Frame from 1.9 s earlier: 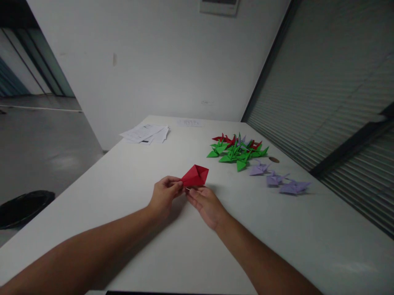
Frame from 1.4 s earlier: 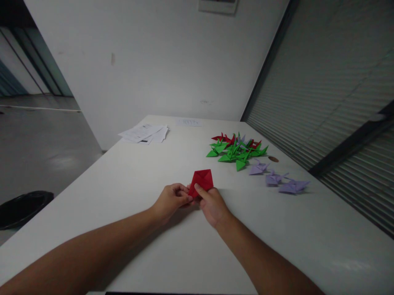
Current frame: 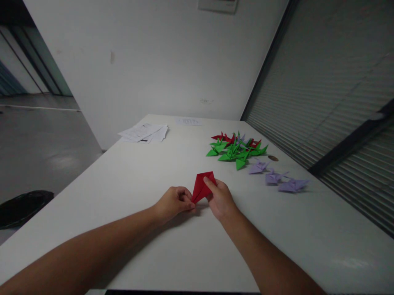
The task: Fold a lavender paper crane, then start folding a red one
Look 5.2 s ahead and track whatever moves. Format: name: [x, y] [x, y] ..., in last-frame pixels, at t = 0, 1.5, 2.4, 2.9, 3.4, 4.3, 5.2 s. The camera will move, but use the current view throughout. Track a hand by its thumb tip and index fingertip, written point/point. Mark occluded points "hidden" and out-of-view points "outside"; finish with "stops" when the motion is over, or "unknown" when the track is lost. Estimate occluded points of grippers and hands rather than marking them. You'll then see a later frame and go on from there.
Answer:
partly folded red origami paper: [203, 185] [196, 186] [191, 190] [189, 191] [187, 187] [187, 181] [186, 182]
left hand: [198, 205]/[191, 200] [195, 199]/[188, 184] [187, 192]/[182, 177] [187, 187]/[184, 182] [186, 186]/[185, 180] [183, 182]/[182, 177] [185, 192]/[184, 177]
right hand: [204, 177]/[204, 180] [198, 189]/[195, 187] [196, 193]/[192, 190] [193, 199]/[191, 189] [198, 192]/[199, 188] [193, 197]/[189, 185] [188, 204]/[188, 187]

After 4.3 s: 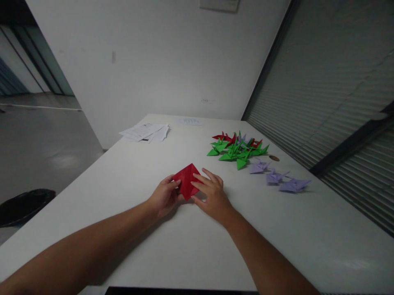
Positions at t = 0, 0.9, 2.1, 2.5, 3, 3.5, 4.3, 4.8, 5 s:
partly folded red origami paper: [188, 180] [187, 181] [190, 192] [190, 193] [190, 193] [191, 193] [190, 195] [190, 198] [190, 200]
left hand: [183, 181]/[183, 176] [186, 191]/[185, 176] [179, 198]/[185, 190] [179, 198]/[184, 189] [180, 197]/[182, 189] [179, 192]/[183, 189] [180, 196]/[185, 184] stops
right hand: [193, 196]/[189, 184] [188, 202]/[189, 186] [193, 210]/[188, 192] [201, 203]/[195, 191] [199, 200]/[195, 192] [198, 199]/[197, 193] [198, 196]/[192, 189] [198, 196]/[192, 193] [197, 195]/[192, 193]

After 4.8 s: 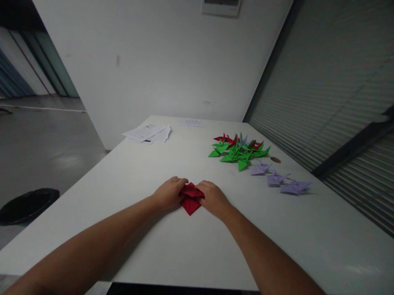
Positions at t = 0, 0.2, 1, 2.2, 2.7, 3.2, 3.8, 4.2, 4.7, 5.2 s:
left hand: [182, 194]/[189, 185] [183, 193]/[188, 185] [182, 191]/[187, 186] [185, 191]/[186, 187] [182, 191]/[184, 189] [181, 191]/[182, 190] [181, 191]/[182, 190] [181, 192]/[183, 191] [182, 195]/[186, 192] [183, 196]/[186, 192]
right hand: [199, 196]/[193, 192] [198, 195]/[194, 193] [198, 192]/[199, 194] [197, 192]/[200, 194] [198, 193]/[200, 193] [200, 192]/[201, 194] [207, 196]/[203, 199] [204, 197]/[201, 199] [204, 202]/[203, 205] [197, 203]/[197, 198]

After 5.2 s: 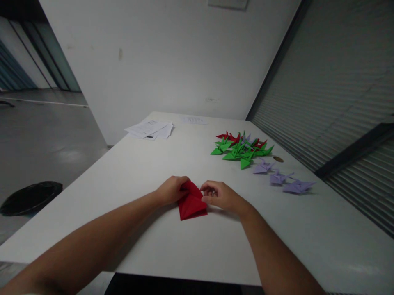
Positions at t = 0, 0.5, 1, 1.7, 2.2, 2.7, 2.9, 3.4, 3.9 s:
left hand: [186, 193]/[189, 189] [188, 190]/[191, 182] [185, 201]/[193, 204] [182, 204]/[192, 203] [181, 205]/[195, 207] [182, 206]/[193, 207] [181, 205]/[193, 210] [182, 206]/[192, 208] [182, 205]/[180, 212]
right hand: [201, 200]/[201, 195] [203, 193]/[204, 198] [203, 193]/[206, 199] [211, 208]/[204, 198] [212, 203]/[206, 201] [206, 204]/[206, 201] [203, 203]/[207, 201] [201, 200]/[203, 200] [200, 198]/[206, 201]

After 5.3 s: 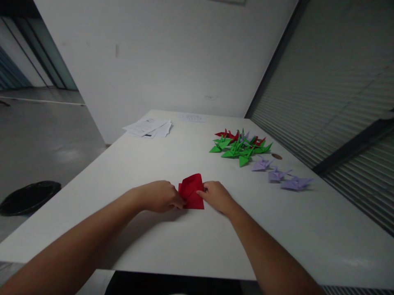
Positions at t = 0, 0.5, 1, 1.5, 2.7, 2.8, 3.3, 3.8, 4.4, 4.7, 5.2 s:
left hand: [176, 207]/[182, 214] [181, 207]/[192, 210] [181, 211]/[190, 209] [178, 213]/[185, 215] [179, 213]/[189, 213] [179, 211]/[188, 214] [179, 209]/[186, 210] [177, 211]/[183, 212] [175, 211]/[184, 213] [175, 211]/[184, 213] [175, 212]/[187, 208]
right hand: [198, 192]/[203, 197] [198, 191]/[203, 196] [198, 188]/[203, 195] [201, 180]/[210, 190] [198, 194]/[202, 197] [198, 194]/[203, 197] [198, 194]/[203, 196] [201, 188]/[207, 195] [206, 177]/[206, 183] [205, 177]/[205, 182] [202, 183]/[205, 188]

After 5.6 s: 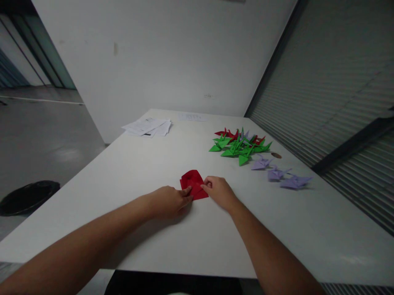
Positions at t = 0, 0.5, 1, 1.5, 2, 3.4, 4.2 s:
partly folded red origami paper: [193, 185] [197, 191] [197, 191] [197, 194] [197, 195] [198, 193] [200, 196]
left hand: [184, 210]/[193, 199] [186, 191]/[190, 192] [182, 186]/[189, 181] [182, 187]/[189, 186] [188, 191]/[189, 189] [192, 188]/[191, 185] [195, 193]/[194, 192]
right hand: [203, 186]/[204, 188] [203, 187]/[205, 189] [203, 188]/[204, 188] [201, 188]/[205, 192] [200, 187]/[203, 191] [202, 181]/[204, 185] [198, 186]/[198, 183]

